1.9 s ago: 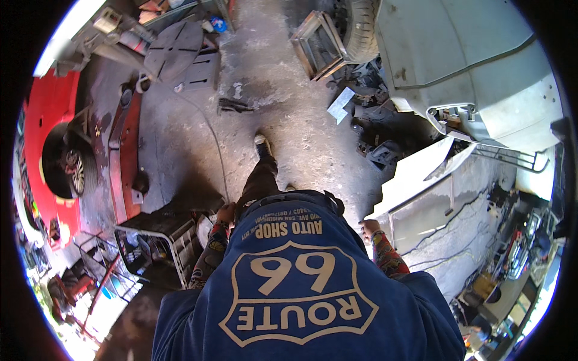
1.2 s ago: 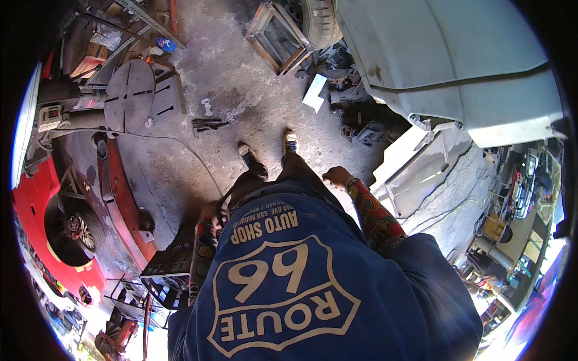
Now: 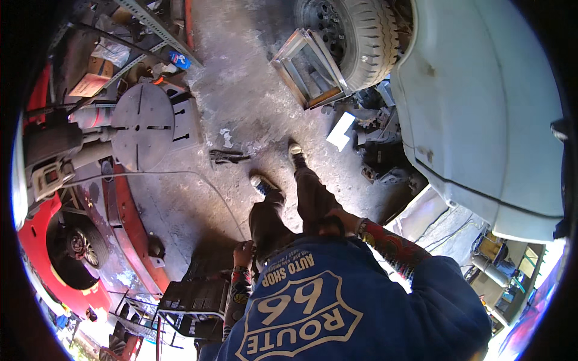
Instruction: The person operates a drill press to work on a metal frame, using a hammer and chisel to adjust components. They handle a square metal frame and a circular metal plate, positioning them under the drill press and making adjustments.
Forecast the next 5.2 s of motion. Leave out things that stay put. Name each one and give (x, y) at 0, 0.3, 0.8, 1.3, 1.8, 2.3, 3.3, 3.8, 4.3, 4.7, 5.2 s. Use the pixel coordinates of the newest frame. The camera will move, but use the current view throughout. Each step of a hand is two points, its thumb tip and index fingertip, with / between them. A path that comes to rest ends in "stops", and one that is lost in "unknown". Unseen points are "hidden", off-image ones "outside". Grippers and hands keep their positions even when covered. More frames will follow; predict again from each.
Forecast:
white paper sheet: (340, 130) (340, 130) (340, 130) (343, 128) (335, 127) (323, 140) hidden hidden hidden hidden hidden
left hand: (248, 239)/(247, 239) (200, 166)/(200, 164) (175, 123)/(159, 123) (178, 128)/(155, 122) (172, 130)/(151, 123) (170, 129)/(148, 123) (194, 122)/(166, 120) (192, 121)/(167, 118) (156, 137)/(141, 143) (153, 136)/(142, 145) (153, 135)/(142, 148)
right hand: (322, 226)/(325, 224) (299, 150)/(304, 150) (260, 116)/(260, 117) (344, 130)/(347, 132) (341, 121)/(343, 122) (330, 138)/(331, 138) (285, 82)/(289, 83) (179, 109)/(178, 110) (120, 124)/(115, 116) (107, 135)/(102, 135) (109, 135)/(104, 138)

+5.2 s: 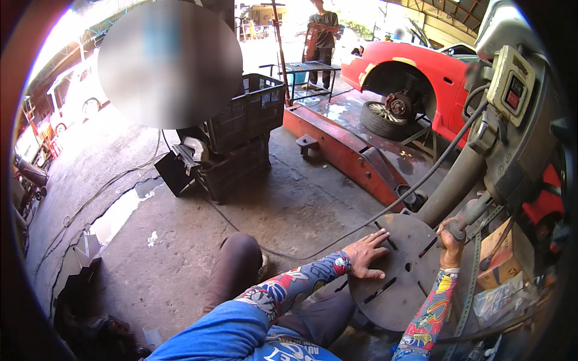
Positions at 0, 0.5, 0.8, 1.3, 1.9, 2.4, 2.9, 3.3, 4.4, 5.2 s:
left hand: (381, 276)/(385, 250) (381, 273)/(387, 249) (398, 253)/(401, 238) (468, 243)/(462, 224) (462, 244)/(461, 226) (462, 243)/(462, 230) (459, 242)/(459, 236) (464, 244)/(460, 237) (464, 244)/(466, 231) (464, 244)/(464, 234)
right hand: (446, 233)/(448, 224) (444, 234)/(448, 226) (445, 232)/(449, 228) (445, 263)/(442, 261) (433, 246)/(431, 245) (431, 251)/(436, 245) (421, 251)/(428, 247) (436, 251)/(434, 246) (424, 254)/(424, 254) (433, 251)/(430, 248)

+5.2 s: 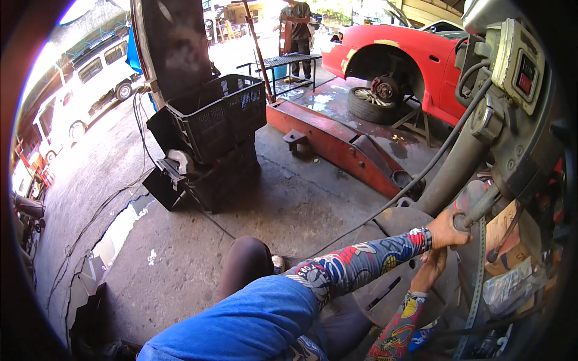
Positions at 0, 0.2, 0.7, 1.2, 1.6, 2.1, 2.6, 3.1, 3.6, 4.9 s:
drill press chuck: (461, 222) (459, 221) (460, 223) (455, 231) (455, 230) (454, 229) (455, 230) (459, 227) (455, 222) (451, 231)
left hand: (470, 239)/(469, 227) (469, 240)/(471, 228) (464, 221)/(466, 214) (473, 204)/(470, 222) (469, 191)/(472, 216) (472, 187)/(473, 209) (478, 197)/(480, 221) (459, 242)/(461, 211) (461, 237)/(458, 215) (446, 232)/(445, 215)

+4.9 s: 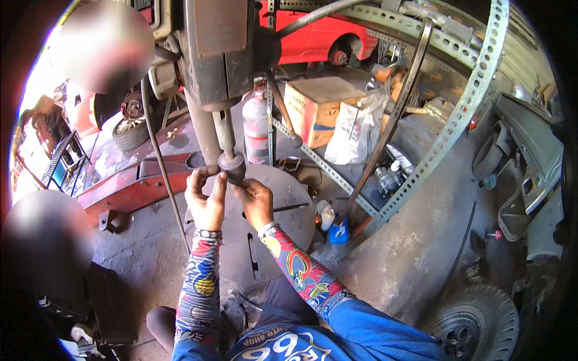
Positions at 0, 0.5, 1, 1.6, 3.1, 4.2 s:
steel hammer: hidden hidden (209, 332) (209, 332) (225, 328) outside
drill press chuck: (232, 167) (219, 164) (208, 181) (225, 169) (189, 150) (221, 116)
left hand: (227, 173)/(217, 163) (254, 157)/(230, 145) (141, 285)/(171, 268) (161, 349)/(165, 335) (213, 312)/(216, 316) outside
right hand: (236, 189)/(237, 187) (250, 180)/(244, 175) (215, 148)/(222, 145) (225, 140)/(223, 136) (237, 166)/(248, 155) (419, 338)/(421, 337)

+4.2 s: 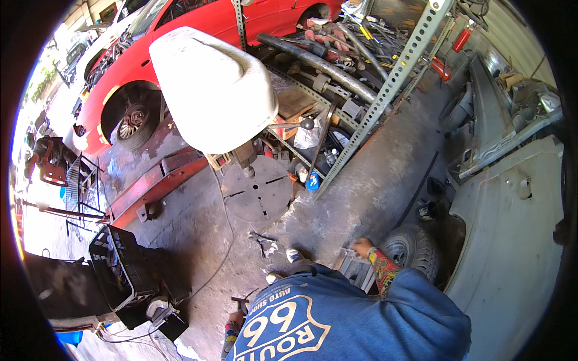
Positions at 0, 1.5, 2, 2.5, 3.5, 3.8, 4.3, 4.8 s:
steel hammer: (240, 309) hidden hidden hidden (289, 320) (282, 313) (237, 295) (240, 284)
small metal punch tool: hidden (389, 98) (386, 96) (420, 107) (322, 169) (300, 197) (272, 251) (268, 283)
left hand: (241, 307)/(243, 312) (298, 271)/(299, 278) (303, 273)/(305, 279) (300, 269)/(302, 275) (295, 314)/(299, 319) (291, 312)/(295, 316) (251, 293)/(253, 294) (267, 294)/(260, 292)
right hand: (350, 248)/(353, 248) (390, 98)/(390, 96) (389, 100)/(391, 98) (425, 112)/(415, 106) (331, 166)/(309, 163) (307, 189)/(290, 193) (274, 254)/(267, 247) (263, 287)/(259, 281)

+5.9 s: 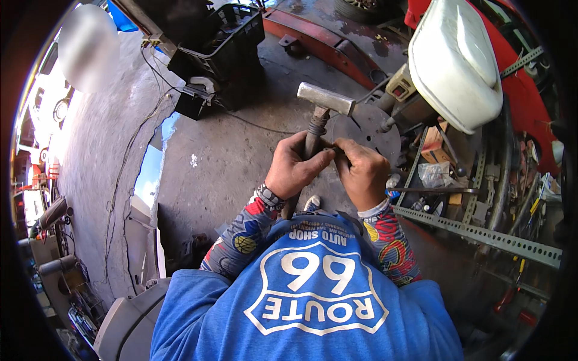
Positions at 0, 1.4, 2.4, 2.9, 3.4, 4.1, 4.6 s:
steel hammer: (314, 135) (306, 120) (309, 137) (302, 143) (312, 144) (328, 135) (343, 135)
small metal punch tool: (336, 149) (366, 135) (365, 126) (380, 68) (355, 133) (373, 126) (374, 127)
grey power cord: (271, 129) (271, 129) (271, 129) (347, 100) (352, 107) stops
left hand: (332, 154)/(328, 147) (310, 121)/(313, 121) (311, 138)/(313, 141) (301, 143)/(305, 144) (312, 149)/(314, 148) (330, 135)/(334, 135) (345, 134)/(349, 136)
right hand: (341, 152)/(341, 142) (369, 133)/(366, 133) (361, 121)/(363, 116) (386, 67)/(384, 66) (357, 129)/(354, 130) (377, 126)/(375, 124) (377, 127)/(376, 124)

